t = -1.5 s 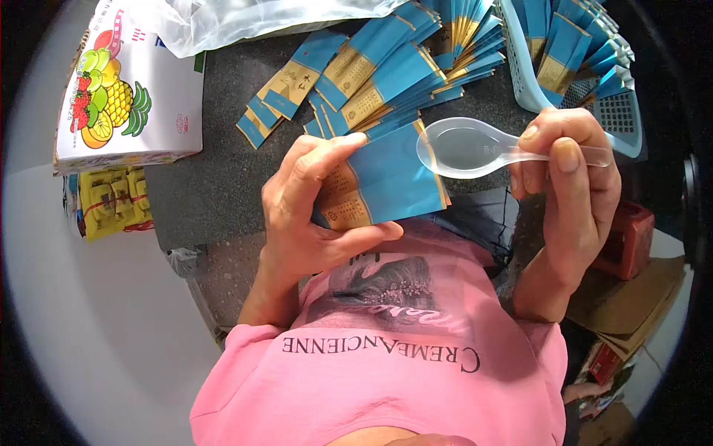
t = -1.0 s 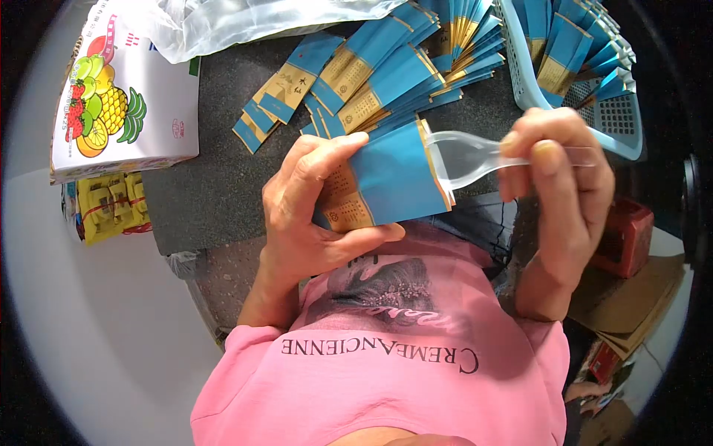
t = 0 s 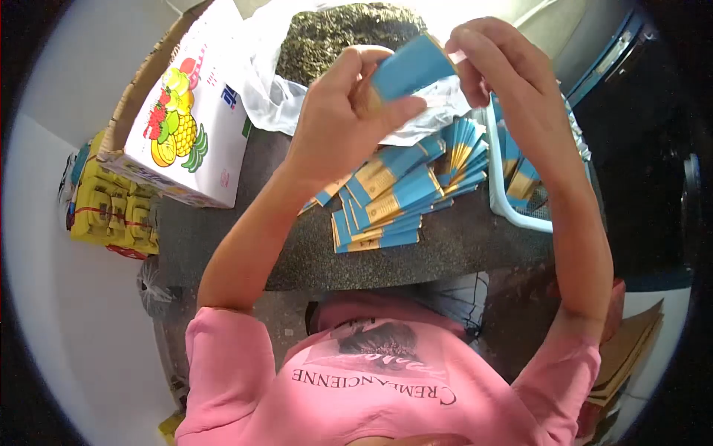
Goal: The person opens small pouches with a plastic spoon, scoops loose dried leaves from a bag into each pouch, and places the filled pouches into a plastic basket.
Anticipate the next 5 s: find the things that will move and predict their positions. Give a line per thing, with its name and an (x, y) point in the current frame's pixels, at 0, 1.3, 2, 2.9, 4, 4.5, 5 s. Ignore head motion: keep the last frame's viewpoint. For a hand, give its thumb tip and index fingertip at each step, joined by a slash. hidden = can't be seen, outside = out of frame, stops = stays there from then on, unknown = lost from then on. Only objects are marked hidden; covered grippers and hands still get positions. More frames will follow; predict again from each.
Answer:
clear plastic spoon: hidden (406, 5) hidden (396, 14) outside (392, 6) (407, 58)
blue and gold pouch: (403, 76) (371, 28) (372, 33) stops
left hand: (422, 111)/(396, 68) (375, 34)/(368, 29) (376, 47)/(364, 27) stops
right hand: (470, 38)/(451, 55) outside/(414, 2) (398, 32)/(397, 29) outside/(399, 5) outside outside (408, 44)/(404, 44)

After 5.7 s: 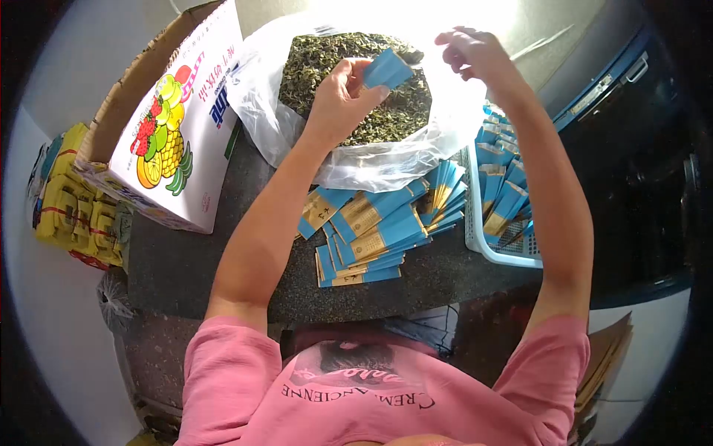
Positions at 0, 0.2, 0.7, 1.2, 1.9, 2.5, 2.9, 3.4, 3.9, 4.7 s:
clear plastic spoon: (423, 54) (408, 58) hidden hidden hidden hidden (510, 292) (437, 306) (442, 292) (480, 268)
blue and gold pouch: (380, 75) (380, 76) (388, 48) (422, 62) (535, 234) (515, 221) stops
blue and gold pouch: (321, 210) (321, 210) (321, 210) (321, 210) (321, 210) (321, 210) (321, 210) (328, 203) (324, 197) (379, 261)
left hand: (384, 92)/(371, 67) (384, 91)/(373, 68) (384, 39)/(395, 53) (420, 86)/(421, 90) (409, 66)/(385, 97) (363, 85)/(372, 98) (327, 215)/(321, 206) (334, 216)/(324, 208) (314, 209)/(310, 208) (357, 269)/(354, 273)
right hand: (449, 36)/(436, 44) (417, 46)/(406, 49) (456, 36)/(443, 31) (464, 54)/(457, 48) (554, 234)/(552, 234) (541, 226)/(544, 209) (538, 259)/(511, 259) (461, 270)/(437, 274) (464, 282)/(451, 283) (504, 257)/(489, 257)

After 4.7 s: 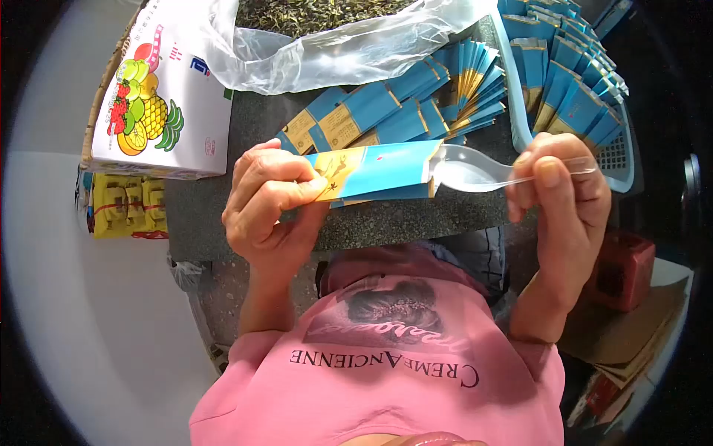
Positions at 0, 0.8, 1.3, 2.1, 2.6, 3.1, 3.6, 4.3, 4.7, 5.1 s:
clear plastic spoon: (507, 174) (405, 69) outside outside outside outside outside outside outside outside
blue and gold pouch: (368, 171) (335, 116) (314, 1) outside outside outside outside outside outside outside
left hand: (331, 183)/(315, 189) (360, 156)/(317, 65) (322, 14)/outside outside outside outside outside outside outside outside
right hand: (546, 157)/(523, 157) (426, 21)/(403, 51) outside outside outside outside outside outside outside outside

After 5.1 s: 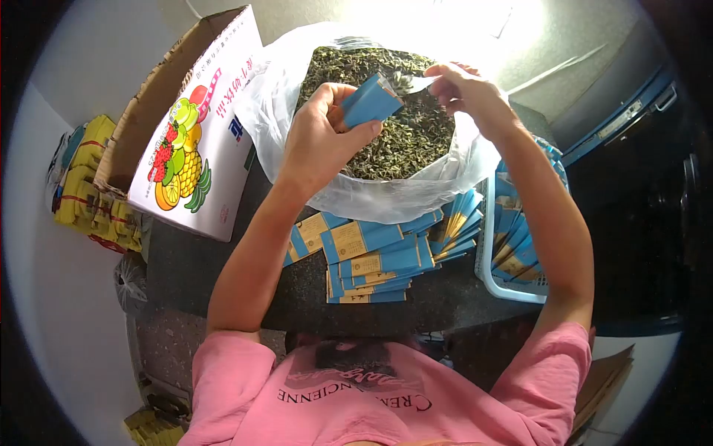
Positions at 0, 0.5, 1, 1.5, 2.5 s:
clear plastic spoon: (421, 83) (426, 77) (470, 106) hidden hidden
blue and gold pouch: (364, 106) (387, 97) (397, 88) (492, 278) (547, 275)
left hand: (378, 126)/(358, 96) (402, 118)/(379, 89) (415, 108)/(388, 83) (483, 295)/(493, 257) (465, 353)/(483, 329)
right hand: (438, 66)/(427, 77) (447, 68)/(431, 63) (500, 107)/(483, 96) (533, 294)/(533, 278) (558, 283)/(557, 276)

